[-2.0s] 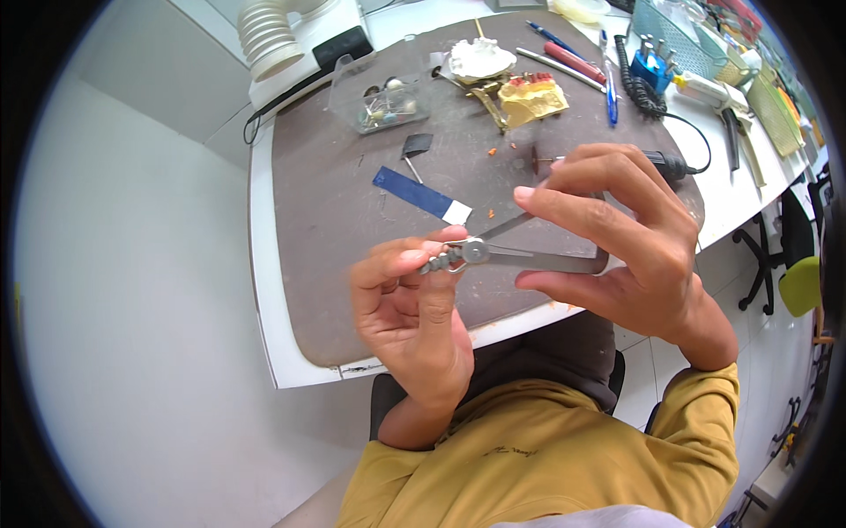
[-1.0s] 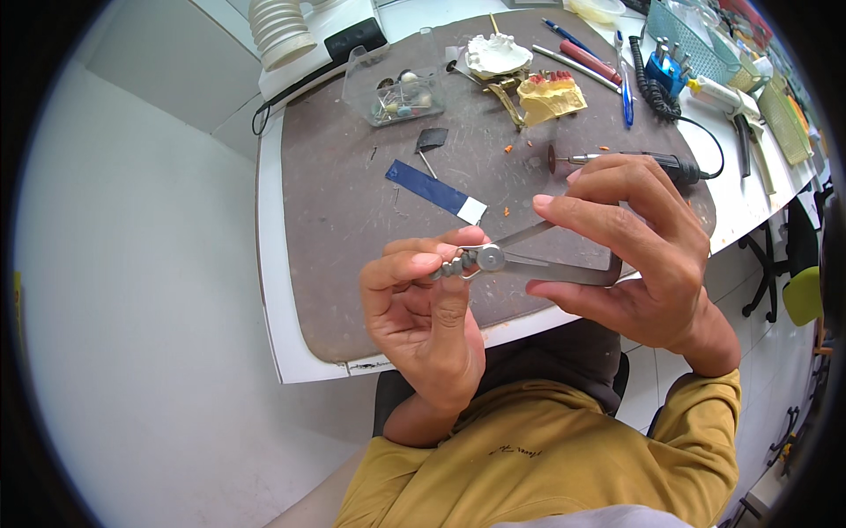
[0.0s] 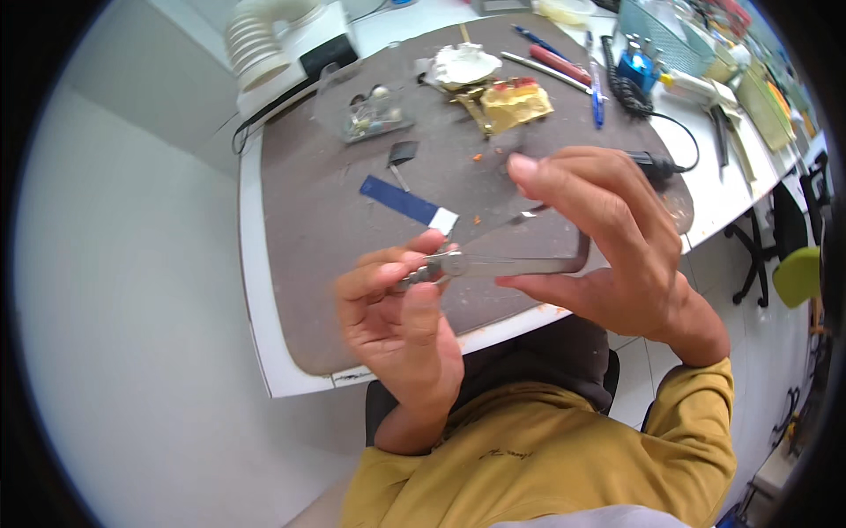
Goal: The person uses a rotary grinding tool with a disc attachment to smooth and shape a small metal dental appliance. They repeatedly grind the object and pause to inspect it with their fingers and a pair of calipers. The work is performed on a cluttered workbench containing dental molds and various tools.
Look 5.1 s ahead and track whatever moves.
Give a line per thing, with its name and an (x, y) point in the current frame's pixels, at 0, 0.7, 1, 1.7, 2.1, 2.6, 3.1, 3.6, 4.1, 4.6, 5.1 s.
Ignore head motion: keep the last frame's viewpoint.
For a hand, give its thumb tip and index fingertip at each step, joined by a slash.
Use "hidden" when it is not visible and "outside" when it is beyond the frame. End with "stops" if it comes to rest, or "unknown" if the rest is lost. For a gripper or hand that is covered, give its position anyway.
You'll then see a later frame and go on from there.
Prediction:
small metal dental bridge: (419, 275) (430, 289) (431, 287) (418, 284) (421, 282) (430, 279) (437, 278) (436, 270) (433, 263) (429, 265) (425, 266)
steel spring calipers: (518, 251) (513, 271) (512, 270) (538, 241) (528, 247) (517, 260) stops
left hand: (418, 294)/(390, 269) (437, 304)/(402, 284) (436, 304)/(401, 280) (415, 303)/(390, 271) (410, 300)/(393, 271) (415, 295)/(402, 269) (422, 290)/(407, 268) (426, 284)/(408, 255) (423, 281)/(405, 255) (423, 280)/(402, 257) (417, 285)/(398, 257)
right hand: (521, 274)/(525, 173) (520, 287)/(532, 219) (520, 284)/(530, 215) (514, 281)/(562, 122) (520, 276)/(533, 159) (517, 300)/(519, 215) (521, 301)/(523, 228) (527, 283)/(532, 206) (530, 281)/(532, 209) (530, 280)/(531, 212) (525, 281)/(525, 203)

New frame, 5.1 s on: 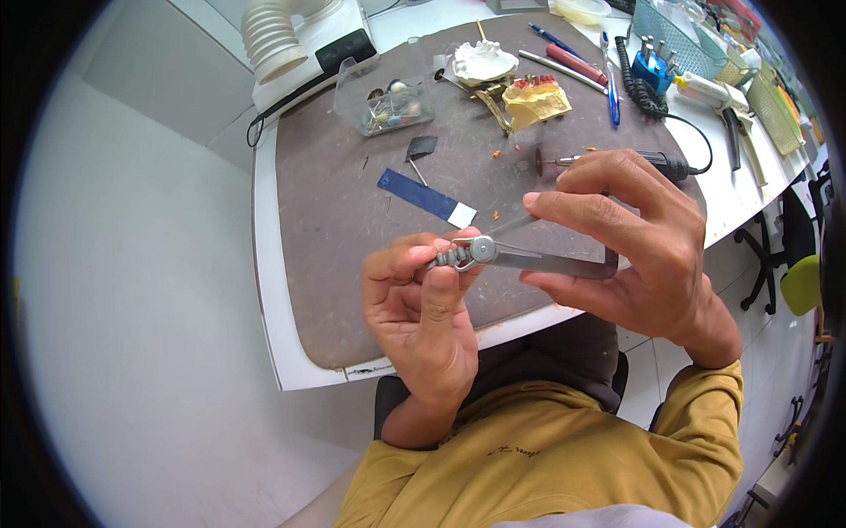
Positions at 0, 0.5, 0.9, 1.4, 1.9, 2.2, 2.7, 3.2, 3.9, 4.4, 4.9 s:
small metal dental bridge: (446, 259) (449, 260) (458, 257) (461, 254) (454, 258) (451, 257) (458, 258) (468, 246) (453, 249) (481, 249) (476, 264)
steel spring calipers: (542, 251) (546, 253) (549, 251) (555, 250) (550, 254) (553, 235) (543, 249) (546, 247) (528, 225) stops
rotary handpiece with grinding disc: (621, 161) (621, 161) (621, 161) (621, 161) (621, 161) (621, 161) (621, 161) (621, 161) (605, 166) (564, 198) (562, 225)
left hand: (437, 278)/(418, 250) (438, 278)/(419, 252) (445, 274)/(429, 250) (453, 270)/(434, 251) (443, 276)/(425, 251) (444, 275)/(419, 253) (450, 277)/(430, 256) (461, 262)/(436, 243) (452, 264)/(425, 236) (473, 265)/(445, 230) (487, 282)/(445, 253)
right hand: (543, 277)/(545, 199) (546, 278)/(552, 206) (553, 274)/(553, 209) (562, 275)/(561, 211) (554, 282)/(556, 205) (546, 265)/(562, 121) (547, 277)/(558, 205) (543, 280)/(553, 217) (601, 180)/(604, 146) (512, 277)/(551, 198) (501, 286)/(569, 232)

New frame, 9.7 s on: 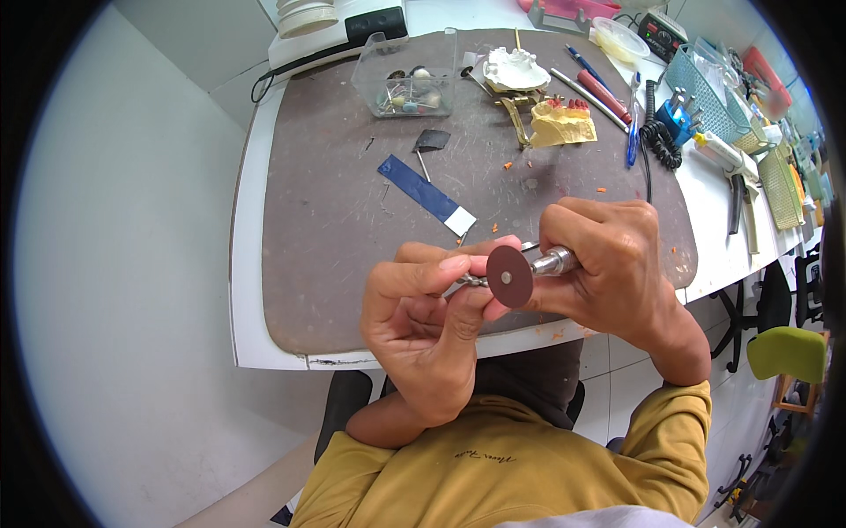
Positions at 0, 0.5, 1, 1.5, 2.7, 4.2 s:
small metal dental bridge: (477, 281) (473, 265) (470, 265) (475, 270) (472, 272) (469, 274)
rotary handpiece with grinding disc: (566, 260) (579, 244) (569, 248) (571, 248) (571, 246) (565, 250)
left hand: (485, 298)/(450, 257) (471, 288)/(439, 241) (471, 286)/(442, 243) (477, 289)/(443, 252) (475, 298)/(441, 255) (477, 298)/(443, 257)
right hand: (488, 303)/(574, 262) (493, 292)/(581, 254) (494, 287)/(573, 253) (494, 286)/(569, 252) (499, 279)/(569, 249) (496, 285)/(567, 250)

